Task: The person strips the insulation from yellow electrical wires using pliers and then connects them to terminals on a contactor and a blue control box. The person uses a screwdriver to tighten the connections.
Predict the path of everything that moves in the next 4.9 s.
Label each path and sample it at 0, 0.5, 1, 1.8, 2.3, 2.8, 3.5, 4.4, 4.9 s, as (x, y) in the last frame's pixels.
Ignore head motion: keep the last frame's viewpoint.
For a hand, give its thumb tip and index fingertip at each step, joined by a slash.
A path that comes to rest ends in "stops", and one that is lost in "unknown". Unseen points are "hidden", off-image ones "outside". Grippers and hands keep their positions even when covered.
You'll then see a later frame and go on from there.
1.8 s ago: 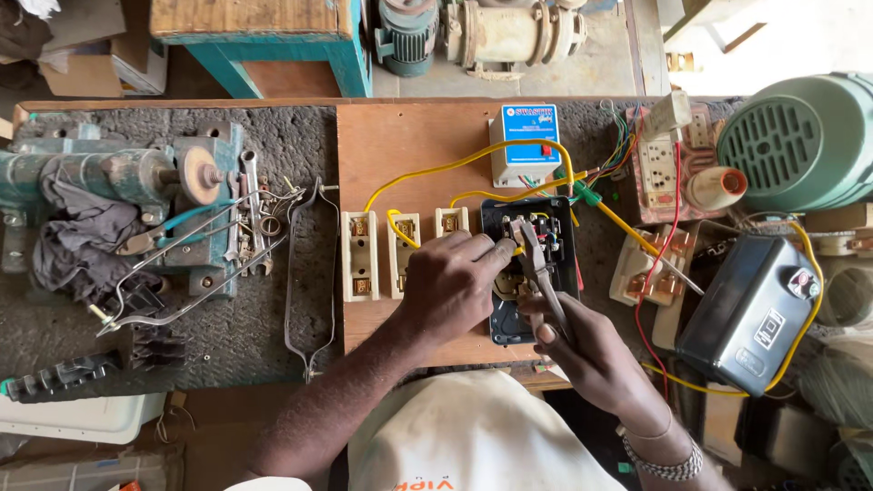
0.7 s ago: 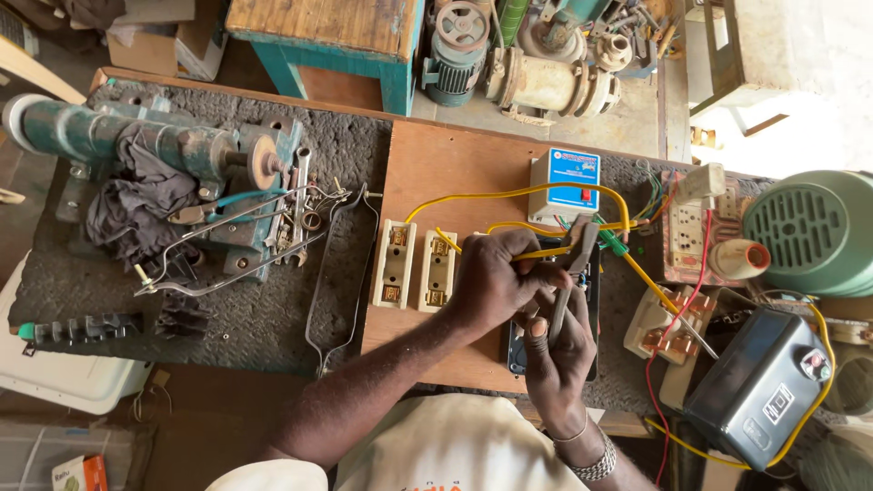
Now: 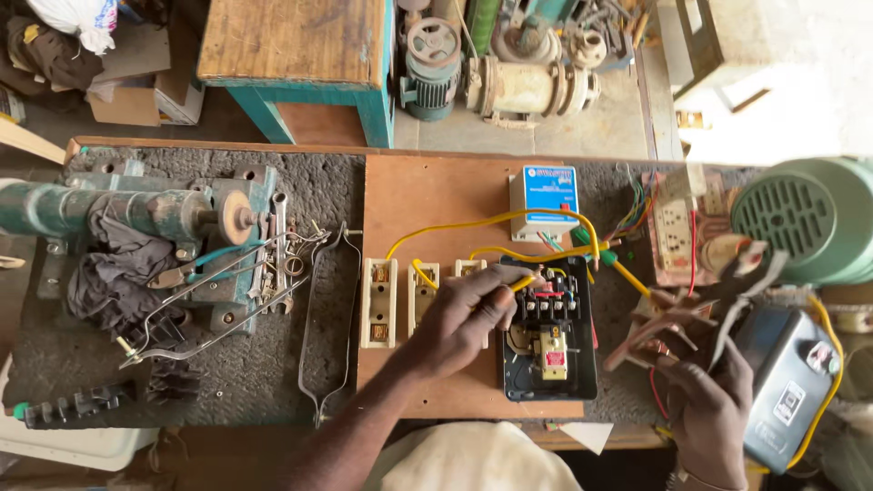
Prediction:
metal combination pliers: (716, 308) (599, 318) (555, 267) (573, 279) (579, 290) (576, 286) (568, 275) (610, 312) (562, 354)
short yellow wire: (427, 278) (414, 276) (411, 282) (420, 286) (425, 298) (424, 297) (423, 296) (418, 281) (410, 286)
left hand: (511, 290)/(535, 286) (463, 314)/(493, 301) (456, 323)/(482, 302) (487, 315)/(501, 295) (488, 336)/(503, 322) (483, 337)/(497, 325) (491, 345)/(496, 339) (499, 322)/(509, 311) (498, 336)/(506, 329)
right hand: (670, 360)/(674, 310) (552, 363)/(553, 341) (498, 325)/(498, 314) (510, 319)/(508, 310) (514, 342)/(518, 328) (509, 344)/(511, 331) (512, 347)/(517, 339) (557, 358)/(560, 321) (599, 394)/(587, 355)

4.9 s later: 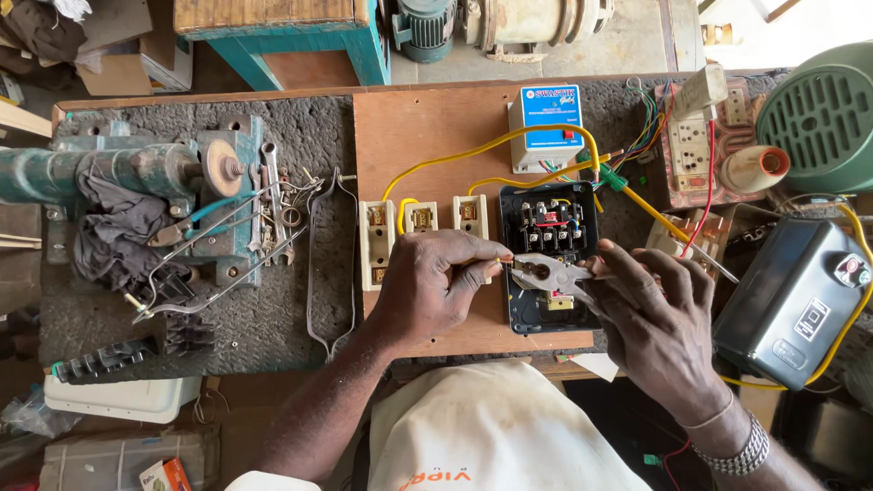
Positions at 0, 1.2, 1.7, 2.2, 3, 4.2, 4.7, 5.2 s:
metal combination pliers: (567, 280) (556, 276) (572, 276) (564, 267) (561, 270) (555, 266) (549, 263) (532, 279)
left hand: (496, 263)/(504, 255) (486, 243)/(497, 240) (491, 246)/(500, 240) (491, 244)/(497, 237) (481, 233)/(493, 227) (474, 225)/(484, 219) (479, 230)/(488, 222) (471, 226)/(477, 220)
right hand: (607, 318)/(593, 279) (581, 317)/(574, 290) (582, 320)/(585, 280) (602, 296)/(594, 267) (576, 322)/(577, 294) (565, 323)/(562, 283) (578, 289)/(577, 266) (551, 350)/(530, 324)

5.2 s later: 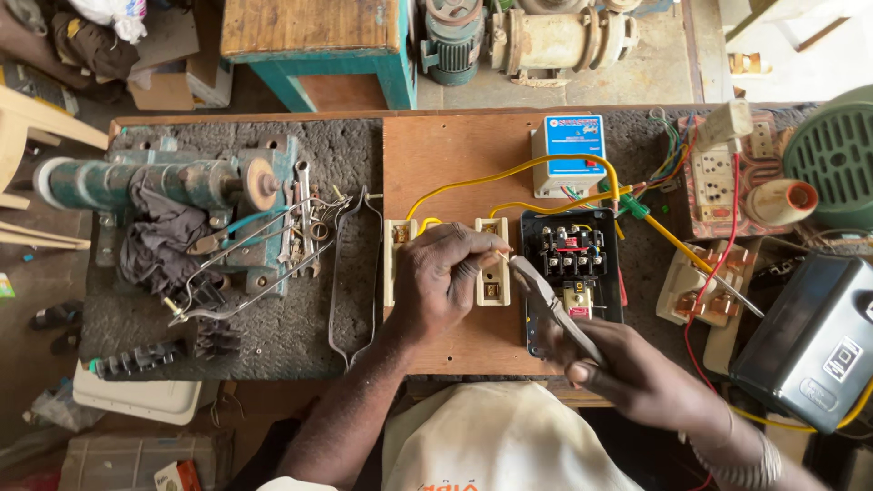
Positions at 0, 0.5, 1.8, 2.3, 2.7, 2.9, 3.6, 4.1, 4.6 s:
metal combination pliers: (552, 304) (559, 280) (556, 278) (541, 297) (540, 323) (555, 297) (562, 289) (563, 296) (557, 288)
short yellow wire: (424, 226) (424, 225) (428, 222) (483, 250) (496, 250) (483, 246) (486, 268) (482, 259) (486, 267)
left hand: (495, 250)/(501, 245) (491, 245)/(497, 240) (495, 241)/(498, 238) (487, 236)/(494, 237) (491, 241)/(502, 240) (490, 244)/(493, 239) (486, 267)/(489, 260) stops
right hand: (570, 376)/(548, 349) (578, 311)/(584, 288) (586, 313)/(580, 287) (554, 348)/(540, 332) (580, 387)/(543, 387) (549, 369)/(540, 319) (602, 314)/(580, 291) (583, 355)/(572, 317) (588, 316)/(575, 291)

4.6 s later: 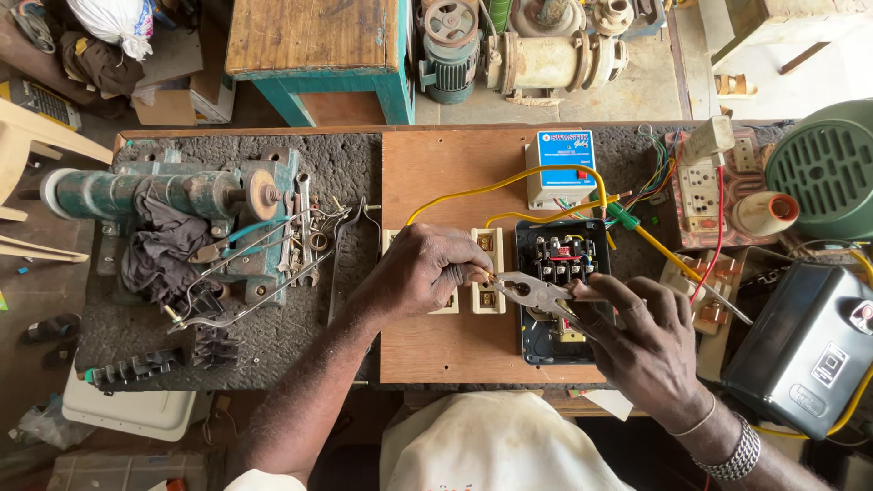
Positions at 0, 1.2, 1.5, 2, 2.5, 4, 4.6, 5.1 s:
metal combination pliers: (551, 297) (550, 297) (549, 328) (554, 300) (557, 328) (564, 294) (560, 297) (567, 286)
short yellow wire: (482, 276) (481, 274) (484, 285) (485, 277) (498, 285) (489, 271) (487, 273) (454, 248)
left hand: (486, 275)/(487, 267) (483, 275)/(486, 267) (484, 283)/(490, 277) (485, 278)/(488, 269) (492, 282)/(501, 279) (483, 272)/(490, 266) (483, 274)/(490, 270) (482, 253)/(485, 243)
right hand: (582, 324)/(568, 300) (587, 322)/(567, 296) (581, 368)/(564, 364) (588, 330)/(576, 304) (593, 386)/(568, 381) (595, 342)/(587, 305) (595, 333)/(591, 313) (584, 365)/(559, 320)

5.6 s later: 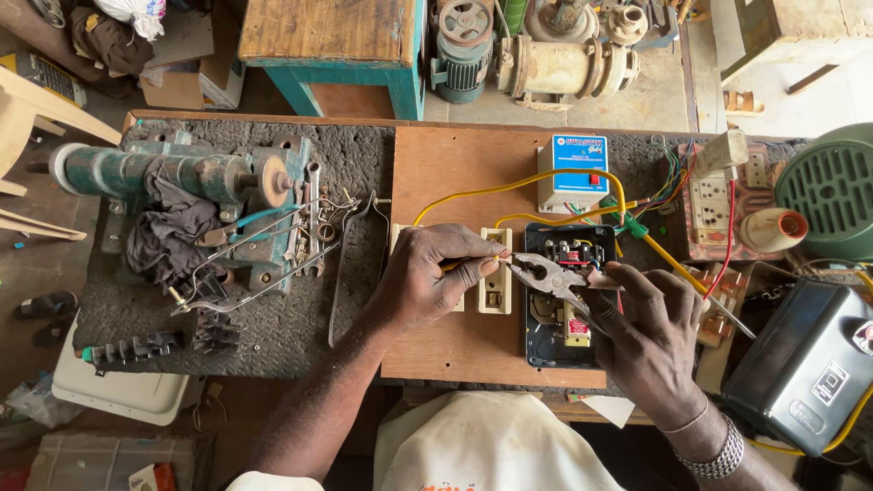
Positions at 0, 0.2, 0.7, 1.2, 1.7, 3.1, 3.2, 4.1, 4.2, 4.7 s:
metal combination pliers: (565, 281) (559, 281) (554, 326) (554, 287) (541, 290) (653, 318) (647, 324) (651, 234) (654, 231) (653, 227)
short yellow wire: (457, 263) (455, 264) (441, 232) (443, 264) (473, 266) (483, 192) stops
short yellow wire: (554, 222) (554, 222) (554, 222) (554, 222) (554, 222) (523, 229) (520, 240) (515, 228) stops
left hand: (495, 265)/(501, 251) (493, 262)/(501, 247) (498, 273)/(507, 268) (479, 265)/(486, 254) (476, 260)/(481, 257) (594, 291)/(587, 284) (581, 318)/(587, 307) (567, 265)/(573, 266) (570, 265)/(576, 264) (570, 259)/(576, 254)
right hand: (598, 318)/(583, 289) (602, 312)/(575, 285) (584, 380)/(555, 371) (570, 322)/(569, 290) (566, 331)/(558, 306) (624, 356)/(612, 342) (609, 357)/(600, 342) (583, 278)/(584, 272) (582, 276)/(585, 271) (586, 271)/(585, 262)

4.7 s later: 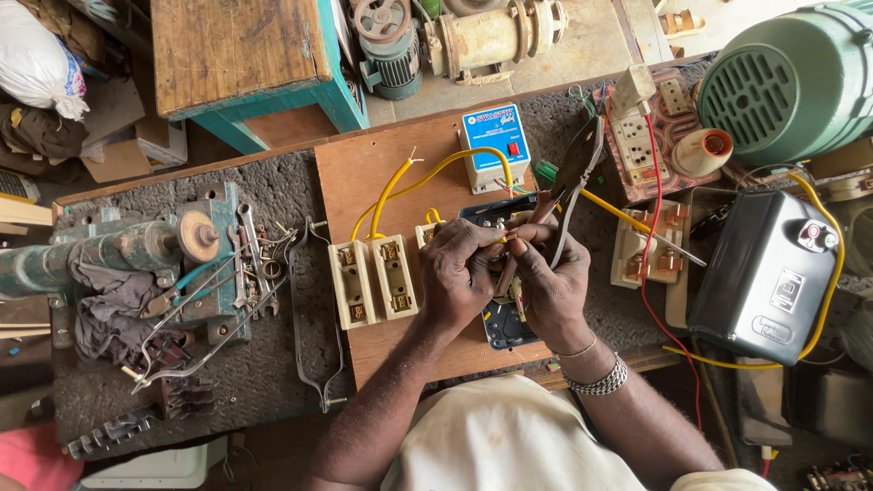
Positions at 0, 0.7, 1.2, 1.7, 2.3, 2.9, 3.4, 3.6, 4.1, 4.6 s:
metal combination pliers: (570, 184) (572, 181) (588, 201) (570, 238) (557, 262) (531, 275) (534, 274) (525, 292) (532, 273) (526, 271)
short yellow wire: (435, 217) (436, 218) (438, 220) (435, 216) (424, 220) (413, 225) stops
left hand: (496, 238)/(498, 232) (498, 239)/(498, 238) (501, 233)/(503, 229) (514, 242)/(526, 234) (479, 239)/(485, 231) (463, 255)/(473, 249) (467, 253)/(471, 247) (465, 247)/(469, 243) stops
right hand: (519, 245)/(516, 235) (513, 246)/(516, 239) (521, 247)/(524, 244) (544, 245)/(550, 227) (550, 287)/(537, 256) (566, 311)/(552, 283) (575, 317)/(550, 288) (549, 340)/(538, 323) (551, 315)/(548, 278) (559, 315)/(544, 281)

